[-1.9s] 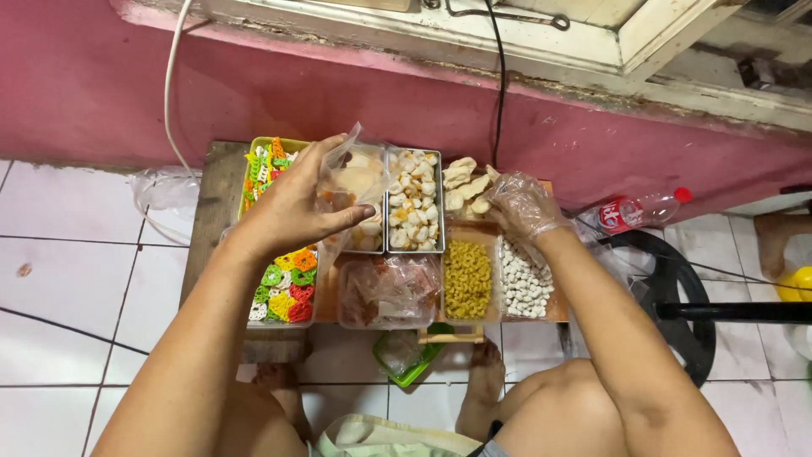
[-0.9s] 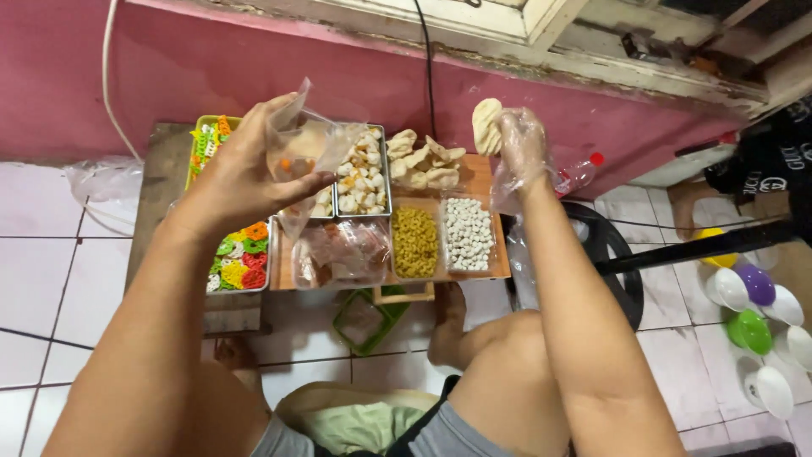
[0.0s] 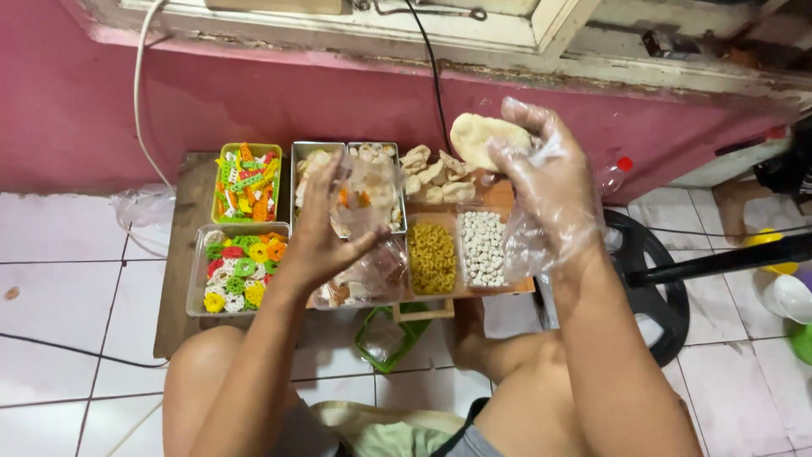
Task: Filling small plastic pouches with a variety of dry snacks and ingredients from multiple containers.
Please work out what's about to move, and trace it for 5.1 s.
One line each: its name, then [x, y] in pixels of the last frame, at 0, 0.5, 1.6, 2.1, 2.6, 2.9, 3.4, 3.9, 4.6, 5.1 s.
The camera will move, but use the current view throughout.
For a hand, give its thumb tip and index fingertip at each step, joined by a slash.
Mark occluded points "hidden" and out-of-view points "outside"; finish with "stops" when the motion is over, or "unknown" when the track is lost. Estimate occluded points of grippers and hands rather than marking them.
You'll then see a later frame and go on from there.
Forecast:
clear plastic pouch of mixed snacks: [362, 197] [400, 219] [289, 204] [288, 208] [288, 204] [286, 201] [284, 202] [296, 205] [330, 225] [332, 224]
large pale oval cracker: [487, 140] [421, 191] [289, 212] [281, 218] [282, 214] [279, 212] [277, 215] [288, 216] [308, 224] [322, 229]
small seasoning sachet: hidden hidden hidden hidden hidden hidden [365, 264] [369, 230] [338, 223] [335, 203]
left hand: [384, 232]/[342, 156] [414, 252]/[384, 174] [328, 225]/[246, 178] [318, 221]/[253, 177] [319, 218]/[256, 173] [318, 219]/[255, 173] [317, 219]/[257, 173] [326, 228]/[266, 173] [354, 257]/[311, 180] [355, 257]/[310, 181]
right hand: [495, 154]/[508, 107] [416, 206]/[414, 171] [378, 259]/[378, 241] [368, 255]/[372, 251] [398, 236]/[395, 231] [388, 283]/[393, 275] [375, 285]/[380, 275] [389, 229]/[389, 226] [369, 214]/[359, 209] [376, 225]/[353, 196]

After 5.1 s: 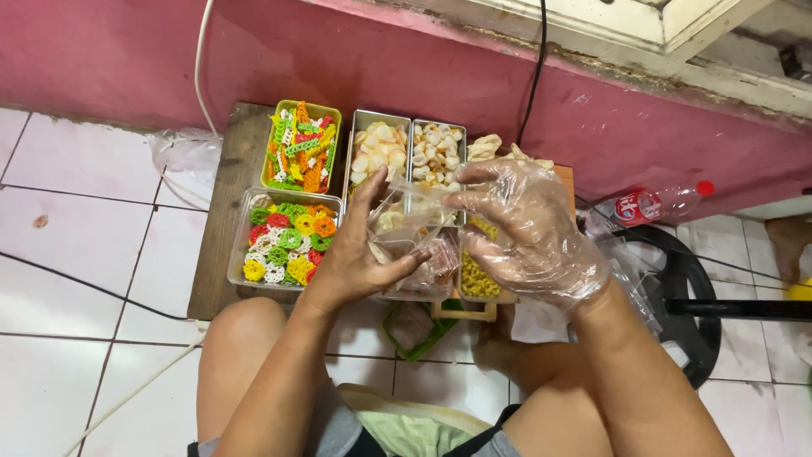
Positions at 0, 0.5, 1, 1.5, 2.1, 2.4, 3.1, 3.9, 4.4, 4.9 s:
clear plastic pouch of mixed snacks: [406, 222] [408, 251] [394, 302] [377, 331] [366, 313] [366, 313] [356, 310] [373, 318] stops
large pale oval cracker: [388, 223] [400, 244] [388, 302] [382, 326] hidden hidden hidden [375, 316] stops
small seasoning sachet: [425, 204] [423, 264] hidden hidden hidden hidden hidden hidden hidden hidden
left hand: [421, 261]/[384, 166] [360, 248]/[399, 191] [352, 209]/[353, 181] [331, 205]/[330, 181] [339, 208]/[338, 183] [345, 210]/[346, 186] [351, 214]/[349, 194] [294, 244]/[292, 249] [346, 281]/[337, 297] [413, 354]/[413, 333]
right hand: [469, 237]/[451, 201] [462, 275]/[436, 246] [426, 336]/[422, 321] [395, 345]/[392, 341] [362, 325]/[370, 320] [361, 330]/[372, 322] [370, 330]/[381, 316] [415, 334]/[427, 322] [530, 270]/[534, 264] [536, 266]/[537, 265]

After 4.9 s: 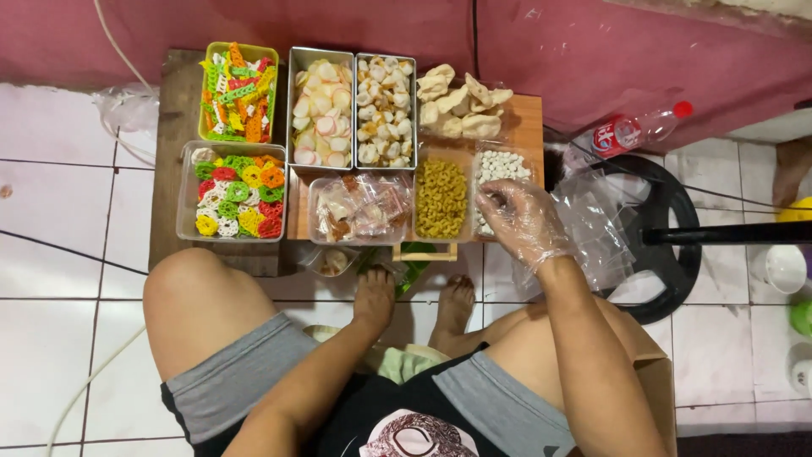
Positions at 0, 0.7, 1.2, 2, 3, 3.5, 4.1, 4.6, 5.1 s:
small clear plastic bag: hidden hidden hidden hidden [393, 283] [392, 221] [398, 232] [391, 235] [387, 235]
left hand: [385, 298]/[385, 278] [378, 299]/[378, 297] [382, 282]/[385, 284] [390, 280]/[391, 283] [394, 308]/[398, 292] [374, 238]/[378, 219] [383, 242]/[386, 226] [402, 253]/[388, 214] [401, 252]/[386, 219]
right hand: [475, 193]/[481, 194] [486, 190]/[491, 189] [478, 190]/[481, 187] [474, 199]/[478, 193] [469, 200]/[471, 193] [440, 204]/[433, 192] [419, 230]/[420, 221] [404, 235]/[404, 231] [404, 231]/[407, 229]

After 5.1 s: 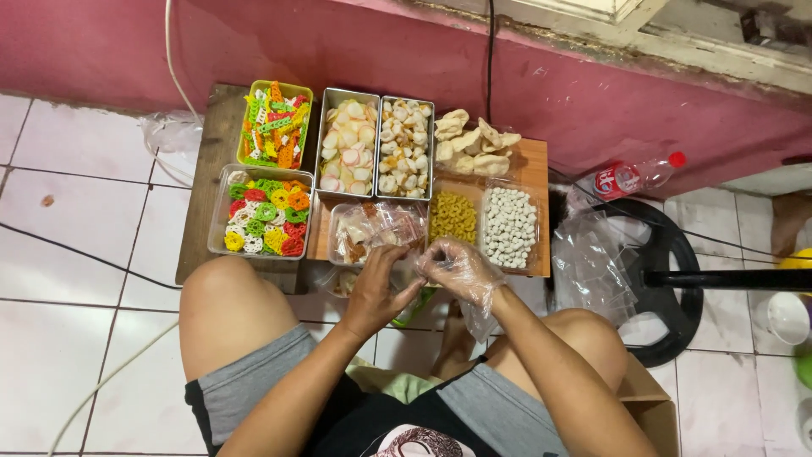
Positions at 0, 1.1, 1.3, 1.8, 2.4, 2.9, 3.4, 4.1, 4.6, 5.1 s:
small clear plastic bag: [409, 265] [408, 266] [410, 265] [412, 267] [412, 265] [407, 262] [407, 258] [412, 249] [417, 251] [430, 255]
left hand: [421, 282]/[409, 250] [421, 280]/[411, 245] [418, 276]/[411, 248] [419, 279]/[412, 249] [418, 278]/[412, 248] [409, 267]/[405, 251] [402, 253]/[382, 241] [416, 246]/[413, 239] [421, 244]/[418, 248] [431, 252]/[427, 257]
right hand: [424, 262]/[428, 261] [423, 264]/[425, 260] [422, 267]/[427, 264] [423, 268]/[432, 267] [430, 256]/[425, 253] [422, 256]/[423, 254] [422, 257]/[424, 252] [421, 251]/[419, 247] [420, 256]/[424, 243] [439, 247]/[437, 245]

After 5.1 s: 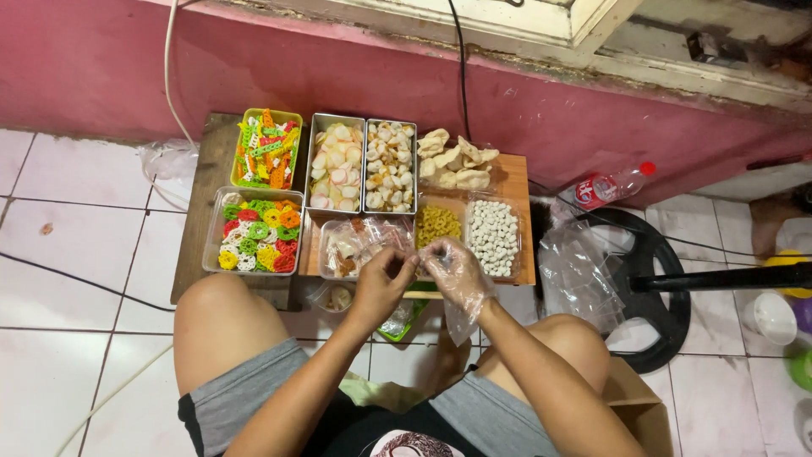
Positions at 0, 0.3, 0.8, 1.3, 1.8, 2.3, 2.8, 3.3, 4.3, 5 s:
small clear plastic bag: [417, 263] [414, 259] [409, 261] [413, 261] [403, 272] [406, 263] [405, 270] [395, 263] [413, 261] [433, 254]
left hand: [418, 260]/[414, 265] [412, 252]/[413, 262] [412, 264]/[406, 273] [415, 270]/[404, 278] [398, 262]/[394, 275] [411, 278]/[409, 240] [414, 286]/[412, 251] [403, 270]/[399, 249] [422, 268]/[416, 243] [436, 259]/[435, 236]
right hand: [425, 255]/[424, 253] [409, 262]/[413, 251] [413, 267]/[413, 258] [421, 260]/[421, 257] [415, 271]/[413, 272] [413, 265]/[412, 259] [407, 272]/[414, 272] [434, 237]/[436, 227] [440, 245]/[439, 238] [456, 236]/[457, 228]

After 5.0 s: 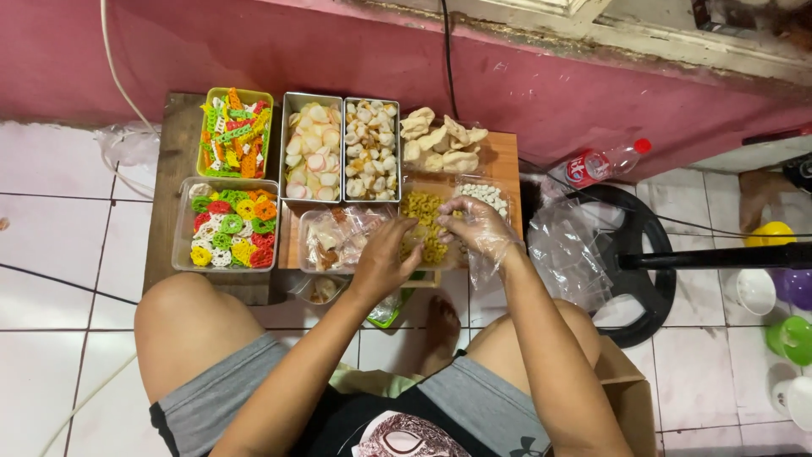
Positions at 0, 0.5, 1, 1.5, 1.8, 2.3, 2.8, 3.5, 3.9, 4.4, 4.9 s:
small clear plastic bag: [416, 241] [424, 235] [425, 233] stops

